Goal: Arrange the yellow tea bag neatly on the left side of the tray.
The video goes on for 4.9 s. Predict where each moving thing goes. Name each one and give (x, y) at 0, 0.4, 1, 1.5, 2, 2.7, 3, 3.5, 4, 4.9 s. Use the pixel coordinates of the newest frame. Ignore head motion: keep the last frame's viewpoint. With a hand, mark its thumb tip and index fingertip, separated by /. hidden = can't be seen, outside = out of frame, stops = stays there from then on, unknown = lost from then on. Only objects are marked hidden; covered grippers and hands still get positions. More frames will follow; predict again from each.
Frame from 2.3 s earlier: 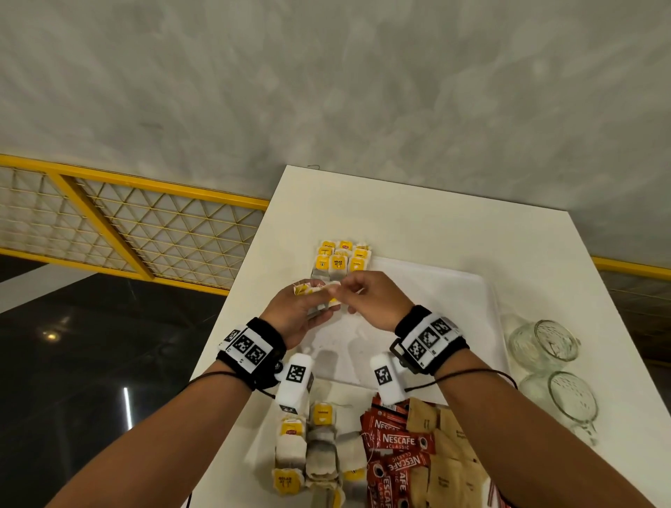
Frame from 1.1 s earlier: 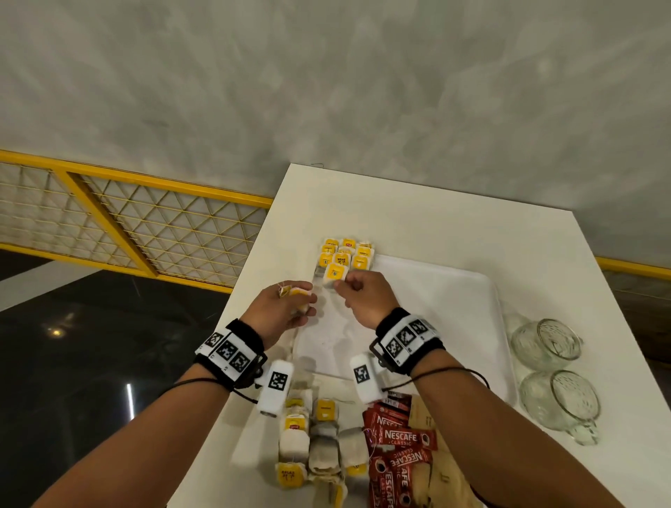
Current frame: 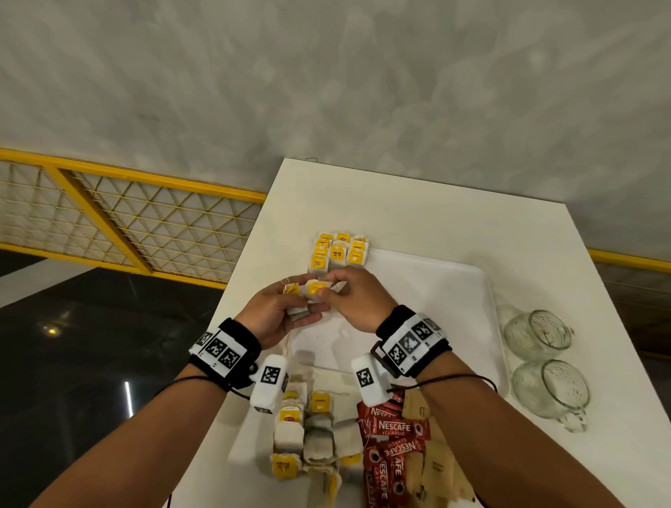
yellow-tagged tea bag: (316, 288) (331, 287) (341, 265) stops
yellow-tagged tea bag: hidden hidden hidden (302, 299) (312, 300) (336, 308) (340, 298) (360, 260) (356, 267) (355, 270)
yellow-tagged tea bag: hidden hidden hidden hidden hidden hidden hidden (303, 292) (313, 302) (333, 292)
left hand: (309, 305)/(322, 280) (324, 305)/(329, 292) (318, 306)/(322, 291) (310, 318)/(323, 282) (322, 327)/(328, 273) (333, 313)/(331, 315) (337, 307)/(334, 307) (313, 306)/(325, 293) (317, 321)/(330, 280) (335, 302)/(319, 308)
right hand: (320, 288)/(322, 288) (337, 284)/(336, 281) (343, 272)/(354, 288) (335, 268)/(350, 275) (324, 305)/(327, 320) (337, 315)/(338, 301) (341, 307)/(337, 309) (361, 267)/(363, 271) (359, 269)/(369, 267) (338, 291)/(339, 291)

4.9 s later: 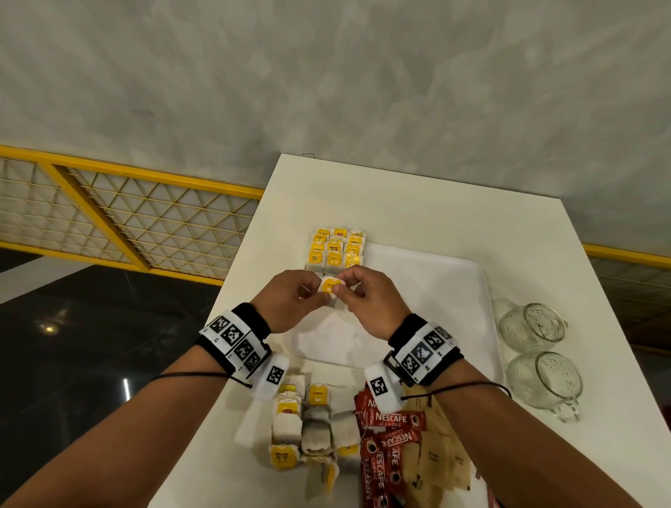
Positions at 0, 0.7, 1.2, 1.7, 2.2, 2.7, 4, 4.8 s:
yellow-tagged tea bag: (330, 286) (312, 268) stops
bunch of yellow-tagged tea bags: hidden hidden hidden (293, 401) (303, 391) (305, 356) (319, 319) (302, 286)
yellow-tagged tea bag: hidden hidden hidden hidden hidden (372, 389) (352, 310) (332, 266)
left hand: (332, 296)/(317, 302) (292, 323)/(277, 330) (298, 398)/(297, 374) (299, 403)/(290, 397) (306, 378)/(315, 379) (316, 349)/(317, 346) (342, 317)/(339, 319) (314, 290)/(316, 284)
right hand: (335, 285)/(336, 285) (314, 276)/(324, 288) (307, 343)/(315, 341) (328, 434)/(337, 417) (342, 432)/(342, 419) (365, 364)/(366, 371) (348, 309)/(348, 310) (332, 274)/(348, 282)

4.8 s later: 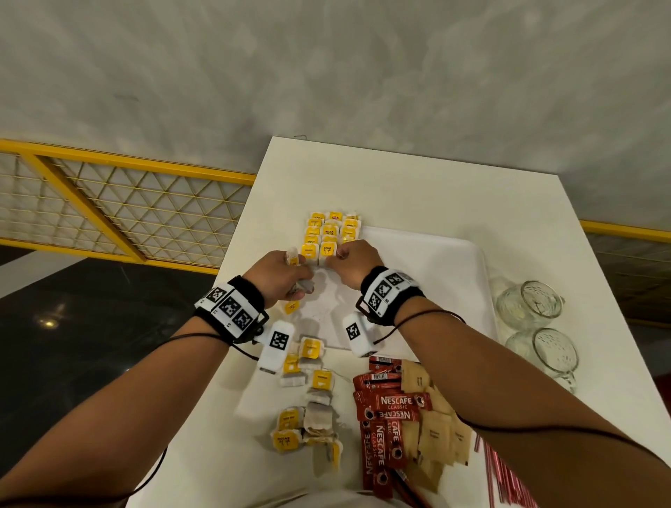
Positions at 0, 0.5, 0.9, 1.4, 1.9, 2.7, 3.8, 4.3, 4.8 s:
bunch of yellow-tagged tea bags: (299, 271) (300, 269) (306, 272) (312, 270) (313, 269) (312, 274) (307, 290) (313, 271) (311, 264)
yellow-tagged tea bag: hidden hidden (328, 272) (346, 260) (337, 264) (344, 264) (349, 256) stops
yellow-tagged tea bag: hidden hidden hidden hidden hidden hidden (328, 298) (349, 271) (336, 274)
left hand: (311, 275)/(313, 269) (317, 261)/(313, 254) (323, 256)/(329, 253) (332, 260)/(336, 259) (339, 269)/(330, 272) (332, 274)/(332, 278) (322, 284)/(332, 273) (334, 278)/(337, 273) (333, 269)/(337, 268)
right hand: (328, 258)/(345, 266) (325, 253)/(334, 252) (326, 278)/(332, 284) (345, 263)/(354, 266) (346, 265)/(345, 266) (345, 274)/(346, 282) (333, 296)/(333, 297) (355, 270)/(359, 283) (353, 293)/(349, 264)

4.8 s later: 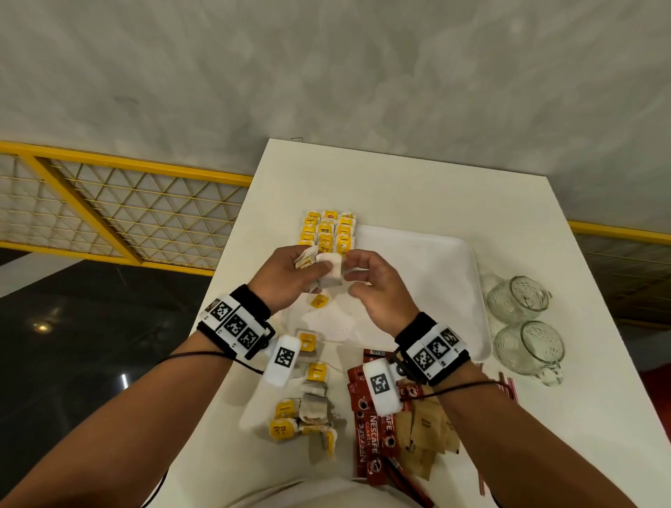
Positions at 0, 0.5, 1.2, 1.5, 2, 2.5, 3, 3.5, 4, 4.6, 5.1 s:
bunch of yellow-tagged tea bags: (306, 259) (293, 250) (306, 263) (307, 264) (299, 274) (268, 276) (268, 280) (285, 282) (288, 286) (288, 289) (292, 291)
yellow-tagged tea bag: (330, 268) (316, 252) (331, 272) (329, 269) (319, 282) (302, 260) stops
yellow-tagged tea bag: hidden hidden hidden hidden hidden hidden hidden (295, 286) (314, 285) (322, 263) (324, 259)
left hand: (327, 263)/(331, 262) (313, 248)/(310, 259) (323, 264)/(318, 280) (326, 266)/(326, 279) (317, 275)/(314, 287) (284, 280)/(288, 272) (277, 296)/(287, 273) (303, 297)/(302, 273) (309, 294)/(312, 290) (297, 300)/(307, 281) (300, 299)/(309, 282)
right hand: (347, 287)/(343, 259) (325, 288)/(321, 295) (341, 267)/(339, 257) (339, 267)/(337, 270) (324, 290)/(326, 295) (306, 264)/(321, 275) (304, 263)/(319, 256) (308, 283)/(306, 288) (321, 281)/(321, 282) (327, 268)/(342, 281) (320, 259)/(338, 257)

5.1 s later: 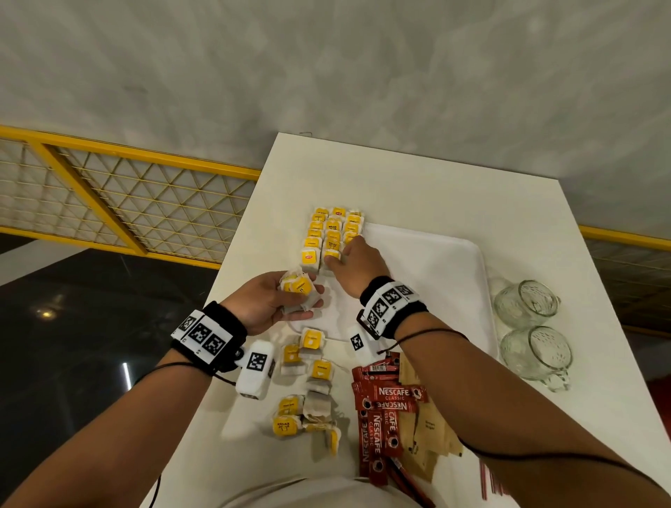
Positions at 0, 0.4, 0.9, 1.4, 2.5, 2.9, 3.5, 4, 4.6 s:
yellow-tagged tea bag: hidden (316, 294) (328, 284) (351, 260) (349, 264) (349, 264) (349, 264) hidden hidden
yellow-tagged tea bag: hidden hidden hidden (307, 289) (336, 283) (357, 253) (350, 274) hidden hidden
yellow-tagged tea bag: hidden hidden hidden hidden (306, 279) (299, 274) (305, 280) (317, 282) (324, 269)
left hand: (307, 296)/(317, 279) (321, 306)/(330, 296) (324, 291)/(330, 286) (313, 302)/(324, 278) (322, 283)/(325, 276) (305, 286)/(314, 276) (311, 292)/(320, 280) (320, 285)/(329, 282) (327, 285)/(338, 265)
right hand: (327, 256)/(345, 255) (320, 297)/(326, 303) (334, 294)/(335, 301) (352, 267)/(363, 281) (338, 293)/(339, 301) (355, 259)/(367, 275) (349, 281)/(363, 277) (327, 280)/(331, 281) (337, 270)/(326, 270)

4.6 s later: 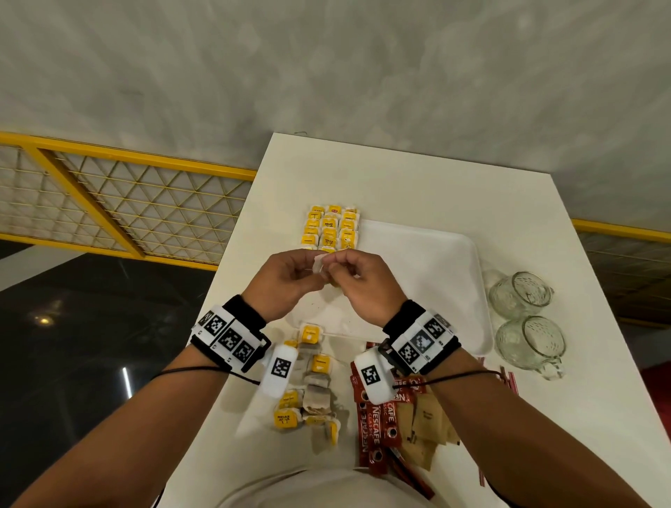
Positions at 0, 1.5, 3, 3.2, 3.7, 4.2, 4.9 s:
yellow-tagged tea bag: (321, 264) (323, 283) (324, 271) stops
yellow-tagged tea bag: hidden hidden hidden hidden (320, 398) (335, 324) (323, 296)
small bunch of yellow-tagged tea bags: hidden hidden hidden hidden hidden (318, 336) (299, 299)
yellow-tagged tea bag: hidden (327, 432) (327, 432) (327, 432) (356, 441) stops
left hand: (324, 280)/(334, 260) (318, 275)/(327, 277) (311, 336)/(311, 326) (311, 341)/(302, 336) (300, 346)/(289, 349) (325, 318)/(340, 322) (323, 309)/(321, 299)
right hand: (333, 265)/(323, 266) (327, 283)/(338, 281) (310, 348)/(319, 344) (310, 416)/(311, 378) (323, 396)/(330, 394) (332, 324)/(335, 334) (325, 304)/(326, 307)

